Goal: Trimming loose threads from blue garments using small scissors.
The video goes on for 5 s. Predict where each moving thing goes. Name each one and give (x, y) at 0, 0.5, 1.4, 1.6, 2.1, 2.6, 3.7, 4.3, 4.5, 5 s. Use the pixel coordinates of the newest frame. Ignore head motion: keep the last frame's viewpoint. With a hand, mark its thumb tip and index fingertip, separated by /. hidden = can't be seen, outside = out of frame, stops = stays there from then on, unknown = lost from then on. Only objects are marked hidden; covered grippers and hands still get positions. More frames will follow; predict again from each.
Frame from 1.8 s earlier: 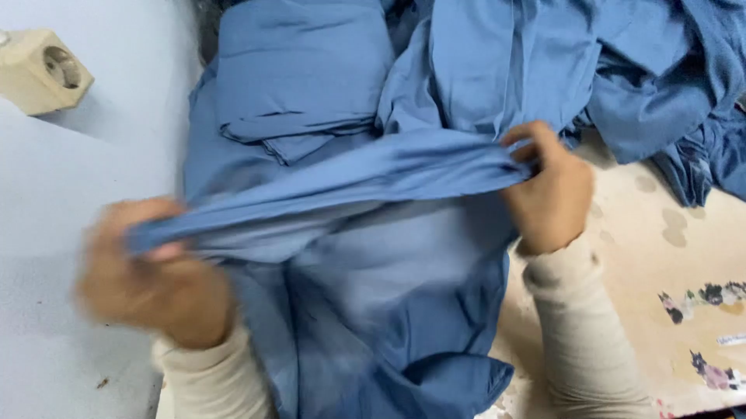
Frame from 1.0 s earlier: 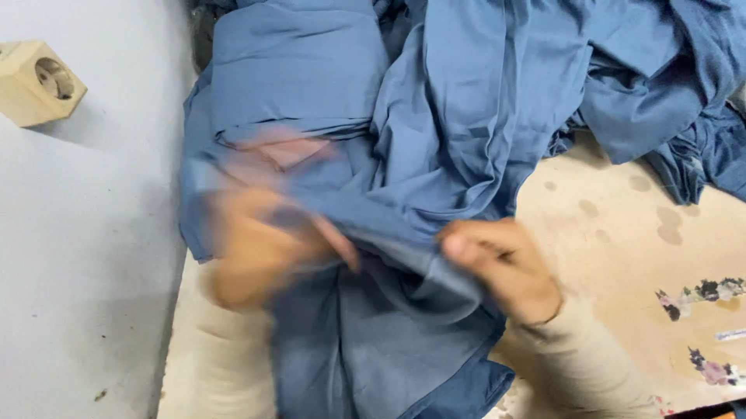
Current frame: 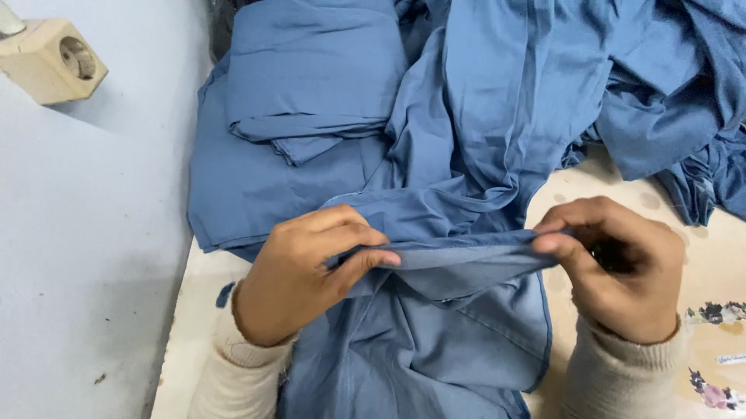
blue garment: (437, 256) (443, 257) (439, 219) (441, 219) (452, 241) (442, 240) (435, 242) (443, 232) (439, 220) (441, 225)
green-handled thread snips: (606, 253) (557, 189) (528, 266) (520, 288) (578, 211) (625, 258) (528, 286) (551, 334) (525, 276) (538, 292)
left hand: (394, 258)/(388, 250) (384, 244)/(390, 249) (435, 261)/(438, 264) (444, 273)/(442, 275) (437, 273)/(437, 267) (365, 248)/(375, 252) (357, 254)/(322, 182) (420, 272)/(380, 294) (417, 266)/(391, 286) (426, 284)/(435, 274)
right hand: (532, 234)/(542, 234) (494, 196)/(530, 176) (451, 278)/(464, 257) (467, 260)/(457, 266) (538, 213)/(524, 194) (553, 232)/(554, 237) (455, 284)/(462, 269) (499, 312)/(487, 291) (457, 284)/(458, 239) (459, 302)/(474, 249)

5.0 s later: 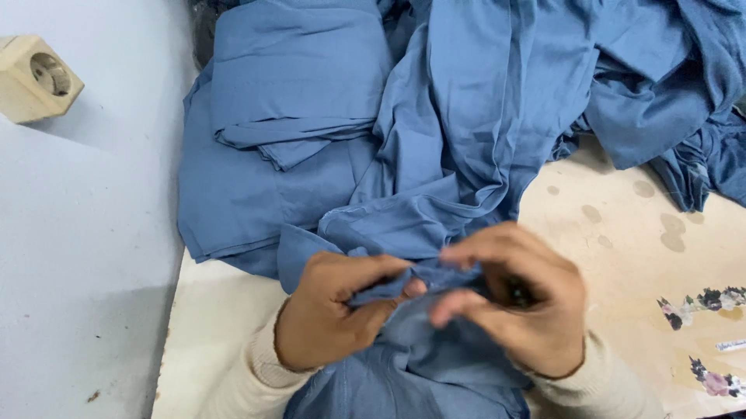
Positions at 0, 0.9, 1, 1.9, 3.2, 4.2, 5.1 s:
blue garment: (420, 227) (413, 239) (414, 239) (417, 240) (415, 242) (411, 244) (404, 247)
green-handled thread snips: (519, 293) (548, 295) (551, 296) (520, 276) (503, 295) (542, 393) (539, 318)
left hand: (407, 288)/(416, 277) (390, 276)/(331, 310) (400, 290)/(342, 322) (428, 309)/(409, 327) (418, 290)/(371, 320) (414, 341)/(403, 354) (411, 318)/(396, 344)
right hand: (440, 305)/(454, 251) (635, 347)/(628, 335) (563, 326)/(520, 270) (480, 288)/(469, 281) (512, 289)/(498, 267) (459, 405)/(455, 377) (479, 367)/(521, 307)

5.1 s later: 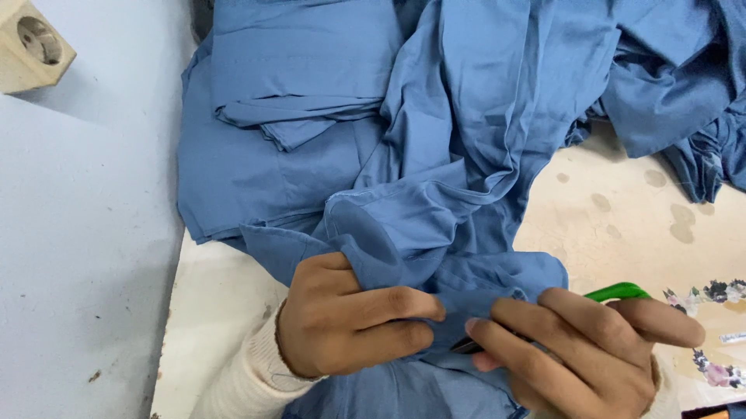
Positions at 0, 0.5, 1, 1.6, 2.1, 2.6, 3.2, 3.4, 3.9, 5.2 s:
blue garment: (425, 233) (419, 233) (425, 229) (435, 225) (426, 223) (429, 233) (442, 226) (431, 228) (436, 230) (444, 230)
green-handled thread snips: (559, 310) (560, 326) hidden hidden (629, 295) (630, 318) (632, 346) (546, 348) (555, 293) (535, 303)
left hand: (432, 309)/(414, 335) (421, 304)/(411, 330) (397, 319)/(404, 335) (434, 285)/(397, 296) (457, 310)/(436, 308) (432, 302)/(416, 302) (448, 321)/(467, 313) (440, 311)/(466, 307) (447, 312)/(470, 309) (450, 295)/(430, 312)
right hand: (495, 358)/(538, 298) (492, 370)/(500, 329) (555, 382)/(560, 352) (454, 336)/(491, 284) (599, 292)/(572, 316) (613, 296)/(618, 299) (557, 360)/(533, 343) (550, 349)/(504, 322) (507, 326)/(499, 295) (540, 332)/(509, 263)

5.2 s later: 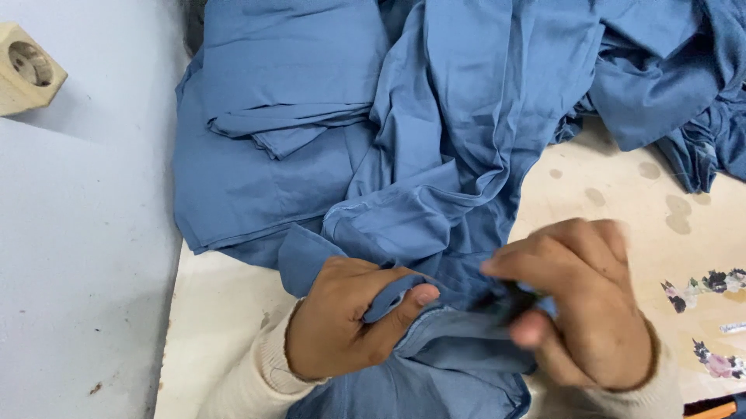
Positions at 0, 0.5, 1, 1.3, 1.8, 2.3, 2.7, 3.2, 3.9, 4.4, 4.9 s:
blue garment: (425, 233) (418, 234) (425, 237) (442, 234) (429, 231) (413, 251) (406, 226) (431, 245) (456, 220) (434, 224) (439, 226)
green-handled thread snips: (516, 300) (543, 288) (490, 273) (502, 307) (587, 299) (570, 243) (508, 271) (625, 202) (559, 315) (570, 284) (550, 278)
left hand: (431, 296)/(416, 314) (427, 297)/(400, 319) (363, 236)/(337, 257) (416, 318)/(398, 264) (361, 249)/(367, 236) (142, 139)/(101, 129) (400, 276)/(401, 264) (368, 268)/(387, 249) (462, 304)/(462, 305) (422, 275)/(431, 276) (444, 285)/(450, 290)
right hand: (519, 330)/(492, 262) (507, 320)/(502, 271) (454, 302)/(443, 253) (455, 291)/(453, 282) (541, 262)/(590, 200) (516, 239)/(503, 227) (451, 280)/(461, 258) (574, 169)/(574, 167) (511, 300)/(487, 312) (511, 308)/(513, 268) (474, 293)/(497, 289)

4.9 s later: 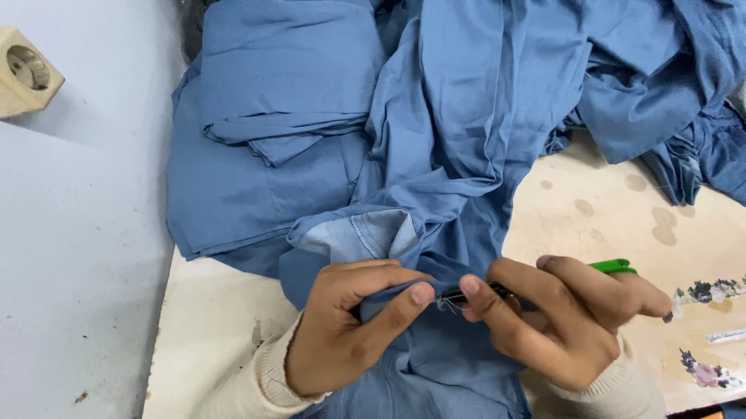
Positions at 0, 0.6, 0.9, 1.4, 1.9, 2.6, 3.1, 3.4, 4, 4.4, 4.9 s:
blue garment: (425, 233) (415, 229) (378, 251) (381, 253) (359, 263) (404, 244) (406, 242) (401, 238) (366, 236) (408, 230) (409, 223)
green-handled thread snips: (530, 283) (569, 212) (583, 187) (540, 297) (494, 301) (549, 225) (567, 247) (496, 292) (506, 253) (508, 264) (591, 246)
left hand: (429, 290)/(436, 295) (405, 274)/(410, 277) (177, 195)/(195, 210) (165, 151)/(154, 139) (133, 191)/(170, 205) (249, 254)/(292, 206) (225, 187)/(207, 155) (370, 259)/(384, 257) (175, 169)/(198, 190) (354, 264)/(325, 221) (323, 281)/(334, 282)
right hand: (458, 298)/(481, 294) (463, 306)/(495, 267) (551, 176)/(537, 158) (479, 313)/(484, 267) (432, 313)/(427, 257) (527, 239)/(517, 191) (505, 246)/(502, 233) (426, 310)/(451, 288) (481, 258)/(454, 237) (478, 268)/(460, 259) (531, 241)/(525, 241)

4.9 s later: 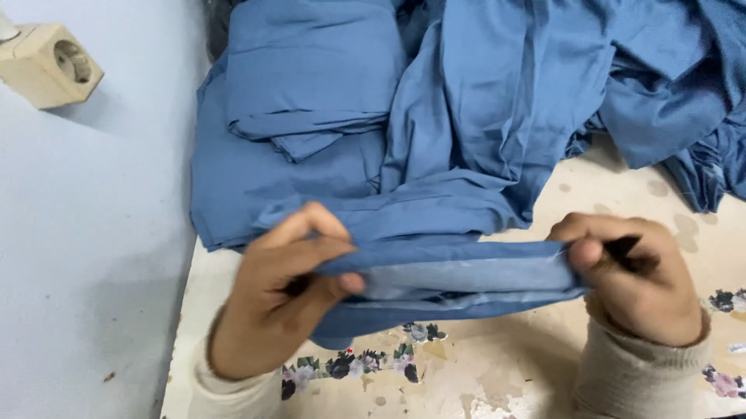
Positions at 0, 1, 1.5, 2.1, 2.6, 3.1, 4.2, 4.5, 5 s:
green-handled thread snips: (618, 250) (565, 285) (558, 274) (615, 290) (583, 309) (543, 364) (593, 305) (590, 306) (584, 298)
left hand: (359, 273)/(367, 275) (451, 302)/(477, 290) (442, 299)/(476, 274) (442, 302)/(481, 280) (470, 319)/(455, 293) (455, 297)/(454, 294) (446, 285)/(466, 289) stops
right hand: (556, 243)/(549, 243) (505, 310)/(504, 290) (512, 283)/(504, 271) (525, 309)/(520, 301) (527, 328)/(542, 257) (459, 325)/(492, 294) (506, 312)/(510, 299) (500, 312)/(519, 315) (506, 316)/(517, 306)

